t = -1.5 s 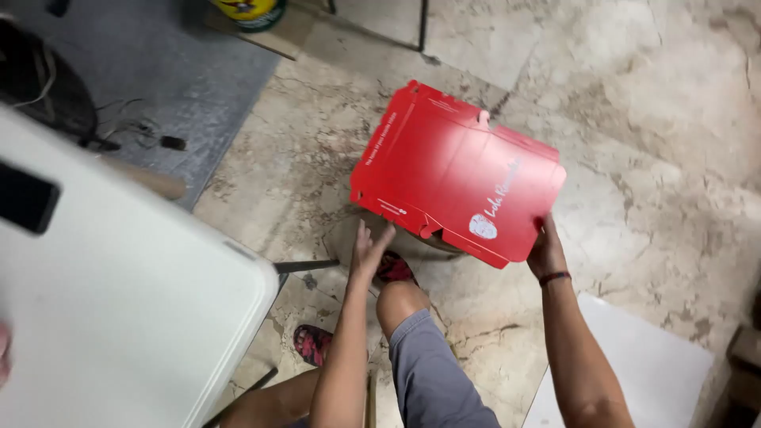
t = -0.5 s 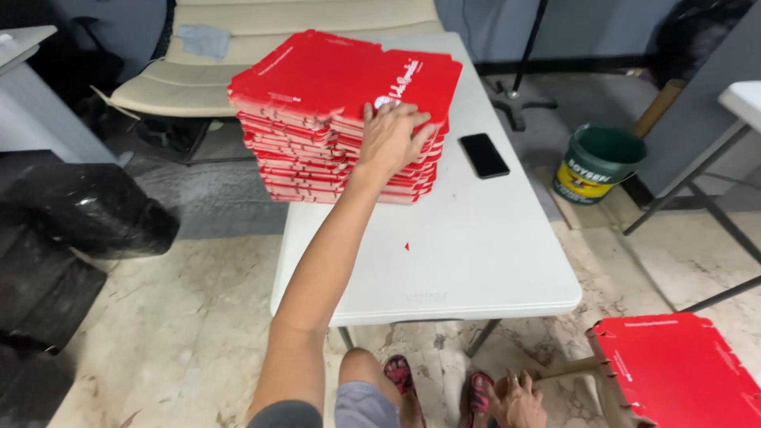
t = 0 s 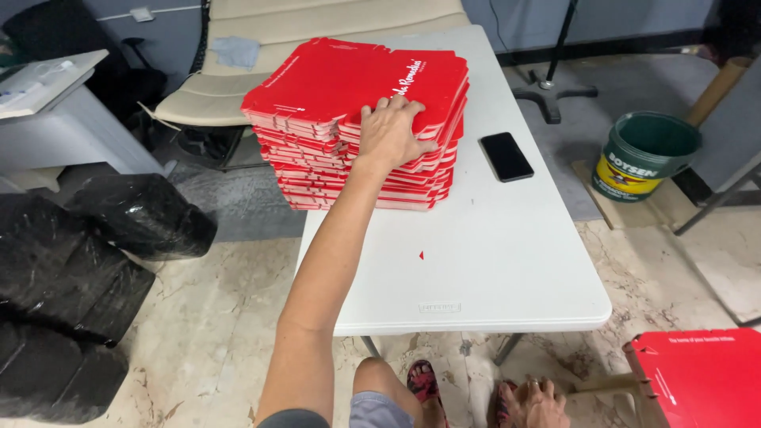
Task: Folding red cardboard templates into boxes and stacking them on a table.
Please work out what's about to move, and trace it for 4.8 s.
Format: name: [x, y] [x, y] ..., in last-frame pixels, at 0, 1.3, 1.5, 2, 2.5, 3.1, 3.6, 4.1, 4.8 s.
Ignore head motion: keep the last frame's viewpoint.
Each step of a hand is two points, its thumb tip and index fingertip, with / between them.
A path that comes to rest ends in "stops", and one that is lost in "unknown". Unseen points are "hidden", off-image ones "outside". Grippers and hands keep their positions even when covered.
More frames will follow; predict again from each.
bundle of red cardboard templates: [354, 86] [354, 89] [353, 88] [362, 85] [365, 100] [359, 124] [362, 156] [328, 197] [299, 204]
left hand: [434, 151]/[419, 108] [430, 142]/[419, 107] [424, 133]/[419, 107] [430, 114]/[464, 89] [396, 150]/[410, 141] [373, 169]/[379, 180] [348, 230]/[348, 223] [268, 291]/[278, 278] [222, 302]/[196, 291]
right hand: [501, 388]/[527, 381] [514, 393]/[539, 392] [515, 394]/[539, 391] [517, 388]/[539, 391] [521, 385]/[545, 379] [454, 133]/[442, 154] [403, 209]/[400, 220] [490, 185]/[472, 184] [461, 200]/[507, 160]

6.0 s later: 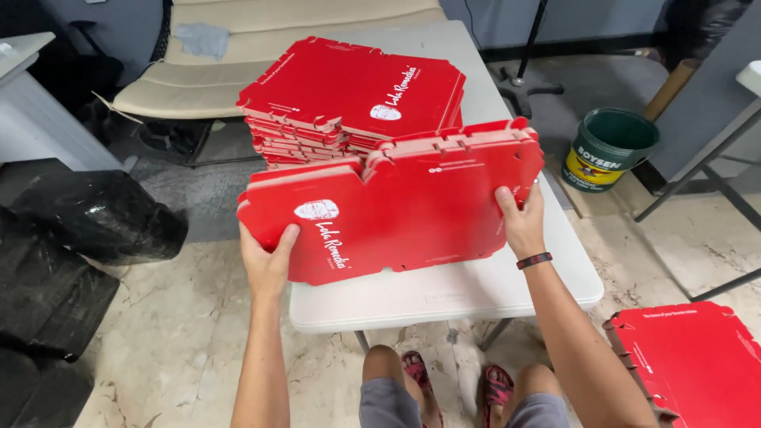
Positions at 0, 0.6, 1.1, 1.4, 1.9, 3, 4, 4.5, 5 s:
bundle of red cardboard templates: [390, 208] [392, 207] [392, 203] [409, 205] [406, 214] [376, 208] [401, 214] [393, 215] [387, 212]
left hand: [302, 228]/[268, 206] [298, 235]/[281, 220] [306, 246]/[282, 224] [304, 251]/[287, 230] [297, 244]/[268, 213] [289, 215]/[253, 183] [296, 222]/[260, 193] [286, 219]/[245, 184] [285, 233]/[270, 207]
right hand: [499, 185]/[507, 174] [493, 197]/[509, 178] [504, 205]/[514, 181] [519, 208]/[528, 178] [522, 209]/[516, 192] [528, 143]/[526, 145] [569, 127]/[572, 121] [559, 194]/[549, 126] [506, 195]/[514, 149]

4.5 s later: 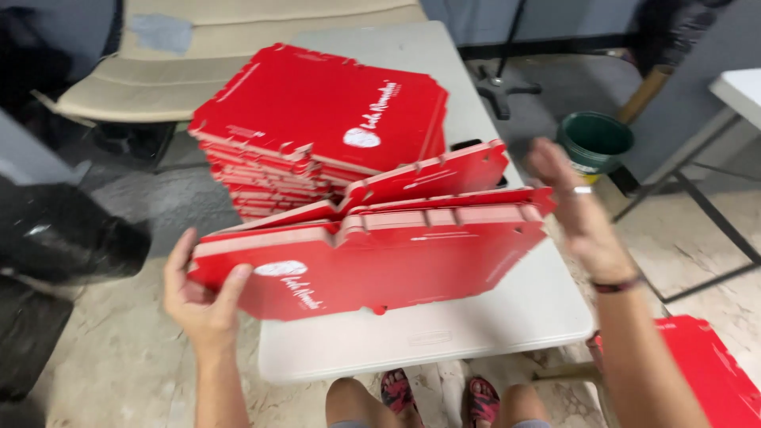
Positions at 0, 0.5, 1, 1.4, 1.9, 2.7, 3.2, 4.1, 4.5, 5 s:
bundle of red cardboard templates: [369, 256] [362, 252] [362, 243] [361, 241] [372, 240] [365, 247] [360, 246] [377, 239] [373, 238] [369, 238]
single red cardboard template: [458, 200] hidden hidden hidden hidden [417, 176] [583, 103] [390, 252] hidden hidden
left hand: [244, 272]/[191, 235] [246, 283]/[227, 252] [239, 274]/[224, 255] [241, 279]/[230, 263] [255, 280]/[216, 264] [246, 278]/[209, 255] [241, 278]/[218, 261] [258, 287]/[234, 272] [258, 288]/[229, 259] [265, 282]/[229, 252]
right hand: [557, 243]/[540, 157] [493, 228]/[500, 175] [534, 206]/[511, 172] [523, 204]/[525, 163] [516, 193]/[511, 184] [519, 188]/[507, 175] [744, 133]/outside [529, 179]/[539, 186] [489, 174]/[504, 147] [479, 191]/[486, 164]

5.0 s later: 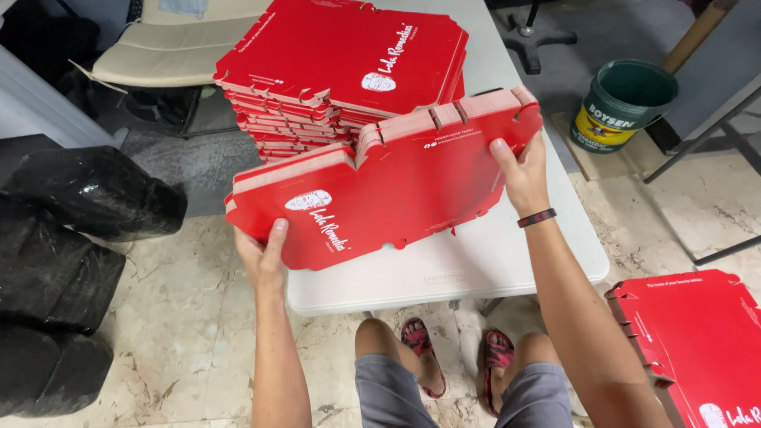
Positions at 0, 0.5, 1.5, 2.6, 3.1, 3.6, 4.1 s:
bundle of red cardboard templates: [383, 188] [380, 187] [486, 424] [462, 376] [472, 364] outside outside
left hand: [284, 228]/[250, 200] [274, 220]/[265, 203] [400, 403]/[388, 404] unknown
right hand: [495, 139]/[504, 112] [507, 138]/[512, 113] [578, 368]/[602, 403] [467, 319]/[475, 305] [488, 345]/[493, 326] [495, 345]/[530, 342] [467, 401]/[486, 382]

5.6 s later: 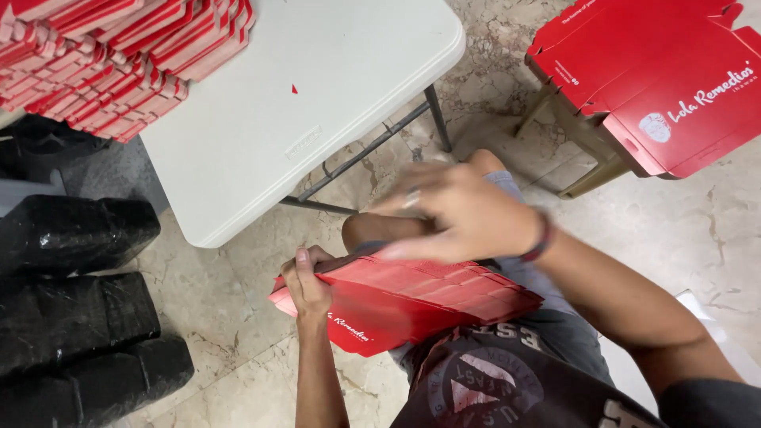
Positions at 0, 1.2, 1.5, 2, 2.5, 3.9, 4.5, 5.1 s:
bundle of red cardboard templates: [398, 297] [396, 290] [385, 289] [375, 297] [365, 310] [385, 290] stops
left hand: [305, 251]/[337, 269] [307, 262]/[336, 278] [304, 262]/[332, 278] [299, 268]/[331, 279] [302, 266]/[327, 273] [300, 268]/[332, 284] [298, 265]/[331, 282] [299, 263]/[331, 277]
right hand: [388, 255]/[374, 217] [461, 289]/[434, 245] [465, 271]/[443, 238] [460, 245]/[445, 228] [461, 241]/[437, 239] [452, 265]/[431, 224] [437, 248]/[413, 236] [431, 244]/[413, 217]

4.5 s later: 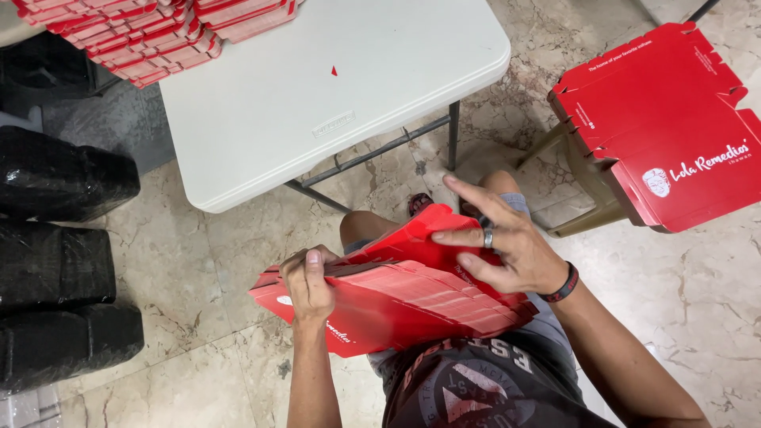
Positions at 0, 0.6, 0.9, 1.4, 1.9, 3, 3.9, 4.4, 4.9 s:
left hand: [309, 252]/[337, 275] [309, 250]/[337, 270] [314, 247]/[339, 266] [314, 251]/[339, 270] [320, 249]/[344, 263] [316, 254]/[342, 274] [325, 246]/[348, 263] [326, 246]/[348, 268] [324, 247]/[347, 270]
right hand: [459, 258]/[437, 242] [450, 253]/[440, 223] [452, 286]/[434, 243] [448, 284]/[433, 241] [444, 266]/[439, 238] [451, 270]/[443, 246] [451, 278]/[439, 243] [455, 276]/[442, 243] [451, 264]/[442, 245]

